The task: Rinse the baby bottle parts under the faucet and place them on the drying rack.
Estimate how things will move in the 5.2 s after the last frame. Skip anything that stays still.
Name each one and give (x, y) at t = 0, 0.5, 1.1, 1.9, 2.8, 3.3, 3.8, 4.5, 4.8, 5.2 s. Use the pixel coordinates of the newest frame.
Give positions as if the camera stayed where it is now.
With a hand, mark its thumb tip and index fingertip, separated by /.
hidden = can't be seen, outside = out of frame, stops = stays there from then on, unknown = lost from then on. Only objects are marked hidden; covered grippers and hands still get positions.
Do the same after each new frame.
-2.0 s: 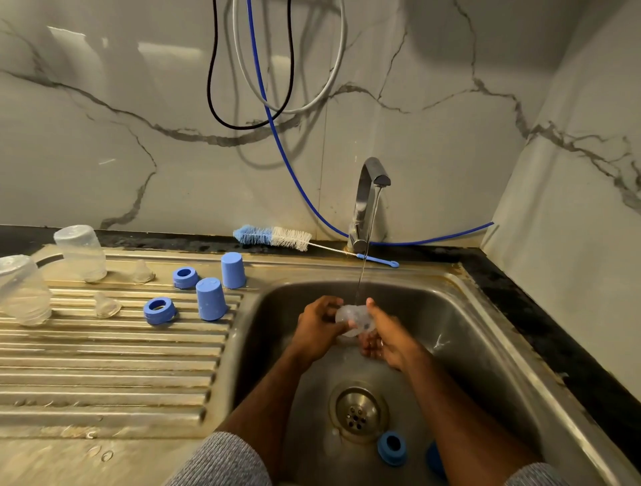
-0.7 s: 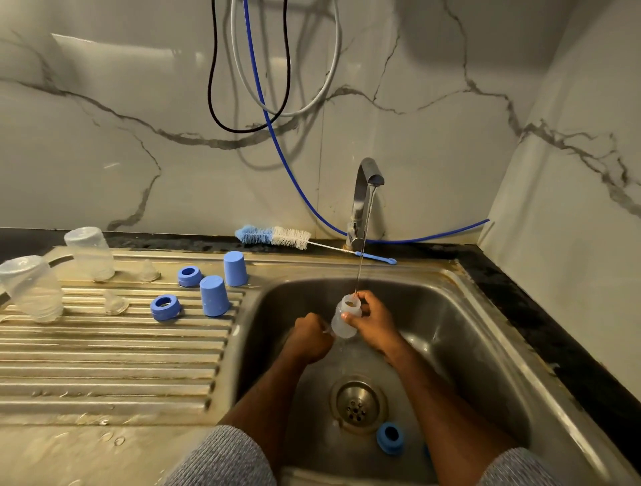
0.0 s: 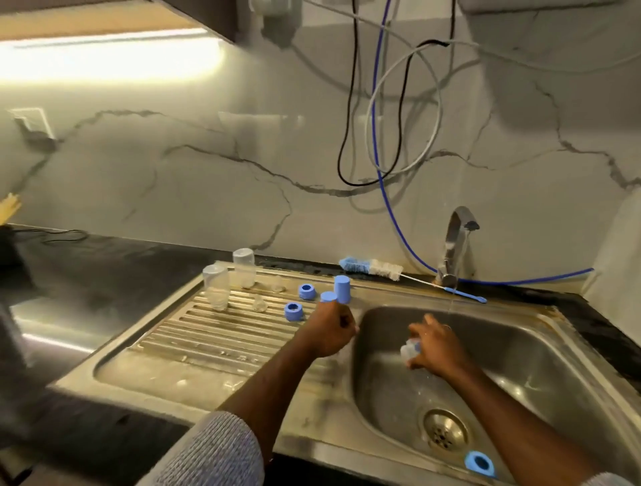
small clear baby bottle: (412, 351) (332, 312) (201, 305) (191, 310) (191, 310) hidden hidden hidden hidden hidden
clear silicone nipple: hidden hidden hidden hidden hidden (436, 385) (439, 344) (440, 338) (441, 337) (445, 335)
left hand: (353, 325)/(351, 331) (241, 313)/(239, 318) (167, 327)/(164, 330) (184, 339)/(182, 342) (424, 362)/(419, 368) (417, 352)/(415, 356) (438, 357)/(433, 342) (444, 340)/(442, 343) (443, 335)/(447, 336) (440, 339)/(446, 331)
right hand: (405, 366)/(408, 333) (320, 318)/(325, 290) (174, 313)/(192, 281) (196, 316)/(206, 282) (453, 427)/(438, 414) (438, 394)/(430, 393) (451, 340)/(447, 338) (440, 326)/(437, 327) (442, 326)/(436, 326) (452, 321)/(447, 327)

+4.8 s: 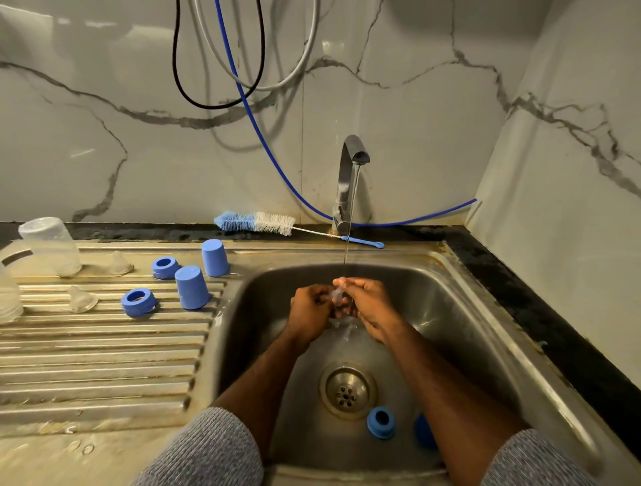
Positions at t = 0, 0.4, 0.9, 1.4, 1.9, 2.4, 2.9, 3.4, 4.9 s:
clear silicone nipple: (339, 296) (342, 292) (343, 287) (343, 283) (346, 286) (340, 292) (341, 301) (338, 296) (343, 288)
left hand: (339, 294)/(344, 294) (337, 299)/(343, 288) (335, 294)/(336, 289) (338, 294)/(333, 277) (339, 297)/(340, 280) (327, 300)/(331, 280) (319, 299)/(326, 286) (332, 311)/(336, 314) (317, 304)/(322, 291)
right hand: (339, 282)/(333, 283) (349, 275)/(345, 282) (353, 283)/(349, 271) (354, 280)/(352, 268) (354, 286)/(352, 271) (337, 300)/(340, 290) (337, 312)/(337, 311) (345, 294)/(344, 292) (335, 290)/(337, 289)

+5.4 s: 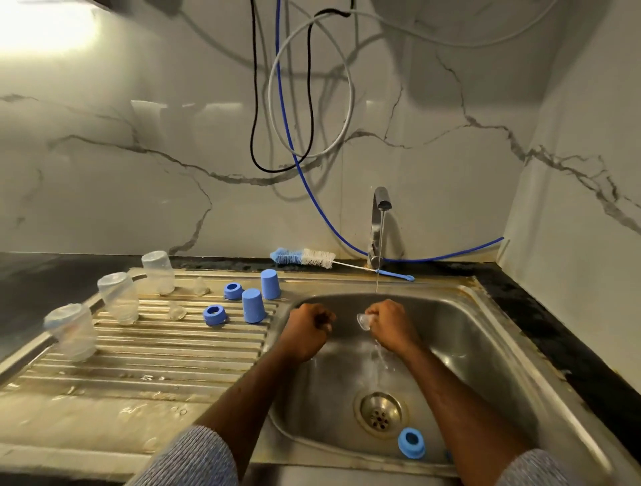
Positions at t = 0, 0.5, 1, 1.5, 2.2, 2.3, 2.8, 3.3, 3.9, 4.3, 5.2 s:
clear silicone nipple: (366, 321) (288, 322) (150, 339) (134, 351) stops
teal-blue screw ring: (412, 442) (412, 442) (412, 442) (412, 442) (412, 442) (412, 442) (409, 442) (383, 355) (373, 314) (374, 311) (379, 305)
left hand: (324, 324)/(331, 317) (229, 333)/(231, 340) (75, 369)/(79, 371) (86, 360)/(88, 359) (337, 336)/(339, 344) (361, 343)/(364, 350) (347, 344)/(351, 348) (360, 343)/(363, 337) (367, 318)/(374, 317) (364, 310)/(373, 313) (369, 303)/(379, 305)
right hand: (367, 321)/(366, 327) (285, 314)/(279, 309) (142, 331)/(135, 329) (142, 340)/(137, 325) (387, 353)/(380, 349) (409, 370)/(402, 369) (414, 439)/(403, 425) (377, 368)/(382, 349) (370, 314)/(371, 308) (372, 313)/(363, 295) (376, 300)/(375, 297)

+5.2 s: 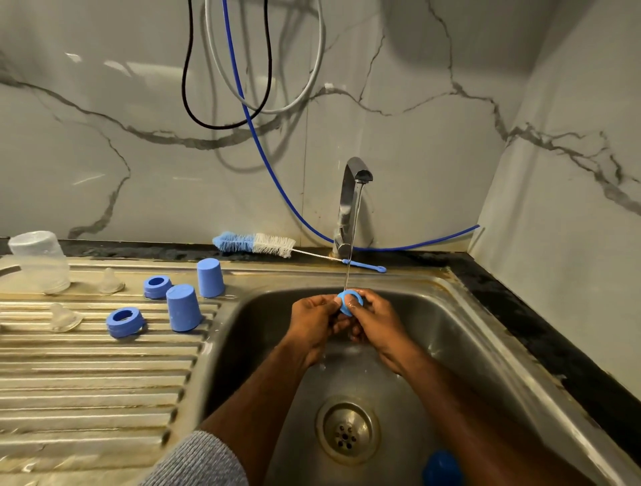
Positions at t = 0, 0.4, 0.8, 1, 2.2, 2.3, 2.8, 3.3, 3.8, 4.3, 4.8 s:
teal-blue screw ring: (350, 302) (347, 301) (349, 297) (343, 296) (343, 299) (346, 302) (349, 309) (342, 318) (336, 304) (345, 311) (336, 316)
left hand: (337, 300)/(349, 303) (334, 298)/(342, 298) (353, 306)/(350, 291) (340, 293)/(346, 289) (351, 308)/(347, 286) (355, 318)/(350, 291) (358, 324)/(351, 295) (356, 326)/(344, 308) (333, 312)/(335, 293) (334, 322)/(341, 320) (321, 324)/(325, 331)
right hand: (345, 295)/(343, 292) (343, 278)/(345, 297) (355, 277)/(349, 289) (351, 287)/(340, 292) (350, 284)/(339, 296) (353, 283)/(342, 295) (353, 283)/(346, 309) (351, 301)/(344, 310) (346, 308)/(339, 317) (357, 304)/(354, 308) (344, 305)/(340, 308)

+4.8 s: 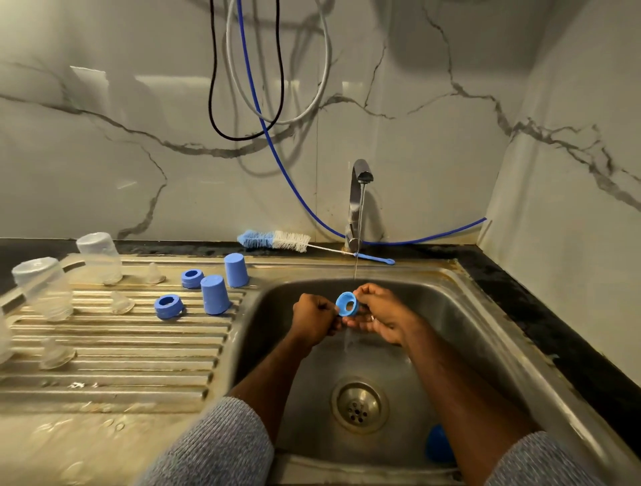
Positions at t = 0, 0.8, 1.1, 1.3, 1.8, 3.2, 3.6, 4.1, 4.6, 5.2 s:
teal-blue screw ring: (347, 304) (229, 304) (137, 339) (139, 347) stops
translucent blue dome cap: (440, 445) (440, 445) (440, 445) (440, 445) (440, 445) (348, 295) (348, 296) (346, 294) (348, 307) (345, 317)
left hand: (333, 311)/(337, 317) (170, 316)/(169, 329) (84, 349)/(90, 351) (80, 349)/(88, 350) (295, 316)/(298, 324) (345, 306)/(344, 280) (341, 286)/(356, 289) (346, 298)/(335, 271) (329, 305)/(329, 286) (330, 313)/(333, 308)
right hand: (354, 294)/(350, 296) (219, 313)/(226, 292) (129, 344)/(133, 309) (125, 355)/(136, 321) (351, 342)/(344, 334) (358, 285)/(348, 284) (349, 280)/(340, 283) (361, 291)/(349, 298) (343, 326)/(347, 312) (346, 332)/(354, 317)

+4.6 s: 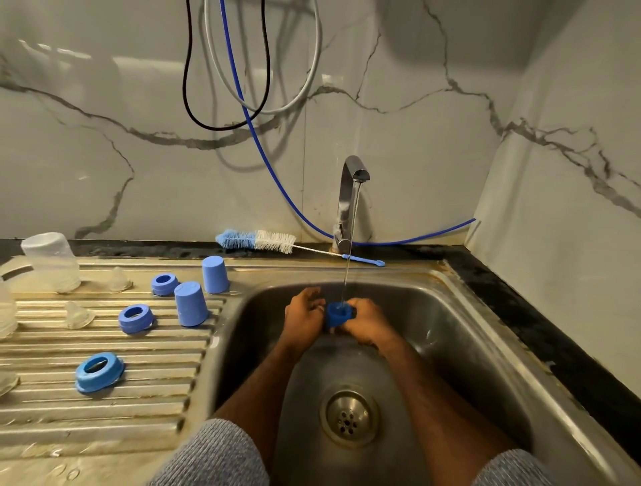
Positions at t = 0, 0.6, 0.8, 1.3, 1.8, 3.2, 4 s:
translucent blue dome cap: (339, 314) (335, 325) (337, 317) (340, 324) (341, 315) (282, 292) (155, 357)
left hand: (318, 311)/(317, 290) (318, 319)/(321, 314) (319, 324)/(324, 318) (321, 326)/(327, 331) (317, 323)/(325, 322) (228, 285)/(234, 291) (20, 361)/(25, 360)
right hand: (332, 333)/(336, 317) (335, 339)/(343, 323) (333, 334)/(338, 310) (332, 309)/(338, 319) (332, 326)/(334, 300) (272, 316)/(279, 277) (152, 383)/(155, 321)

